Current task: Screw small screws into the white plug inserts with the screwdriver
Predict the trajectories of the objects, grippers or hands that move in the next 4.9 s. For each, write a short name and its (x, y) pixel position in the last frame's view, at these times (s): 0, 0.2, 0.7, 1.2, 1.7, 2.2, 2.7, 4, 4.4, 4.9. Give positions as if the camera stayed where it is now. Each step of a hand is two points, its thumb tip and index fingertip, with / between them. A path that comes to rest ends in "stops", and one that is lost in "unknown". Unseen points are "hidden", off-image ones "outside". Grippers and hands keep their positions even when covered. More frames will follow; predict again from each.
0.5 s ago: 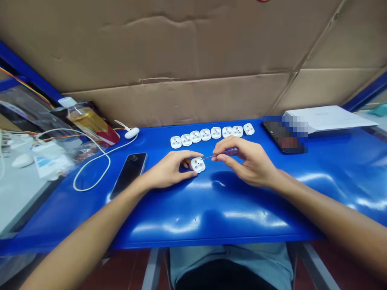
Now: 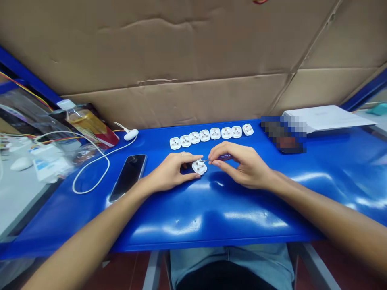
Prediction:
right hand: (216, 162)/(211, 162) (217, 160)/(214, 161) (216, 162)/(214, 162) (217, 161)/(216, 161) (215, 158)/(220, 160) (219, 161)/(210, 158) (219, 163)/(210, 162) (218, 158)/(213, 153) stops

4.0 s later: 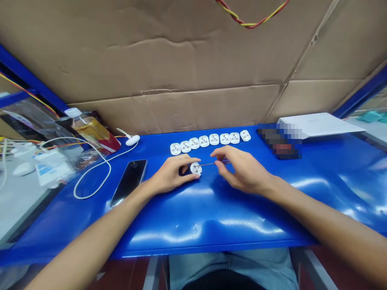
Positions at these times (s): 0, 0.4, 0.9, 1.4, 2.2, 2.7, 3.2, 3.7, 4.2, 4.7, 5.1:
small red-handled screwdriver: (215, 163) (215, 162) (216, 163) (216, 164) (215, 165) (214, 165) (216, 167) (214, 170) (220, 154) (218, 155) (221, 152)
right hand: (217, 163)/(212, 159) (216, 164)/(212, 159) (217, 164)/(214, 158) (218, 166)/(211, 160) (217, 166)/(213, 163) (218, 169)/(211, 164) (220, 170)/(215, 171) (219, 173)/(212, 173) (225, 157)/(220, 154) (222, 159)/(216, 153) (226, 156)/(223, 154)

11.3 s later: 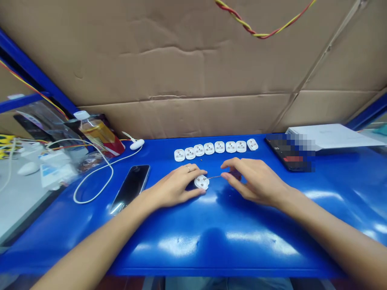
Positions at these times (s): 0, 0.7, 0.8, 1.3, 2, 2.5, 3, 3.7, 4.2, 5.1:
small red-handled screwdriver: (223, 176) (224, 175) (225, 176) (224, 176) (225, 179) (226, 162) (222, 161) (227, 173) (224, 179) (223, 183)
left hand: (205, 192)/(209, 174) (206, 191)/(210, 175) (206, 191)/(210, 175) (206, 192)/(210, 175) (206, 191)/(210, 176) (207, 185)/(207, 169) (207, 173)/(209, 162) (208, 194)/(207, 165) (207, 193)/(208, 175) (208, 191)/(208, 174)
right hand: (225, 176)/(222, 170) (230, 179)/(221, 172) (225, 178)/(221, 170) (224, 177)/(220, 173) (227, 181)/(218, 178) (231, 165)/(223, 161) (227, 166)/(217, 158) (235, 169)/(228, 171) (228, 177)/(221, 178) (220, 184)/(220, 179)

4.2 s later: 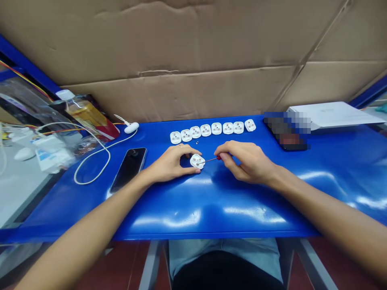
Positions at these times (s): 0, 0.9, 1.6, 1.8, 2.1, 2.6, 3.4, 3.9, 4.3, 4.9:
right hand: (222, 155)/(215, 157) (214, 162)/(214, 159) (218, 163)/(216, 160) (216, 160)/(214, 159) (213, 164)/(214, 157) (214, 164)/(213, 161) (216, 162)/(213, 160) (218, 161)/(212, 160) (219, 159)/(211, 158) (219, 162)/(211, 158)

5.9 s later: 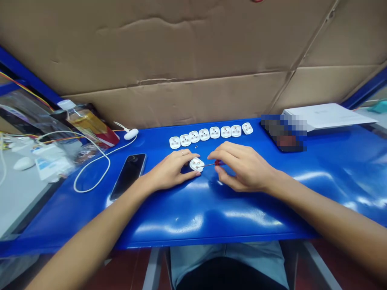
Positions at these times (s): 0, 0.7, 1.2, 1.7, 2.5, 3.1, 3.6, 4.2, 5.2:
small red-handled screwdriver: (216, 164) (214, 165) (218, 161) (219, 147) (218, 144) (225, 153) (219, 154) stops
white plug insert: (197, 165) (197, 164) (197, 164) (197, 165) (197, 165) (197, 165) (198, 164) (162, 149) (163, 145)
left hand: (201, 173)/(202, 159) (201, 173)/(202, 161) (201, 174)/(203, 156) (203, 167)/(203, 152) (205, 162)/(204, 148) (201, 166)/(196, 155) (201, 163)/(200, 160) (166, 144)/(166, 145) (178, 151)/(178, 144)
right hand: (216, 166)/(209, 160) (215, 165)/(212, 162) (221, 162)/(211, 160) (221, 148)/(216, 145) (221, 147)/(215, 142) (225, 148)/(220, 140) (220, 155)/(214, 151) stops

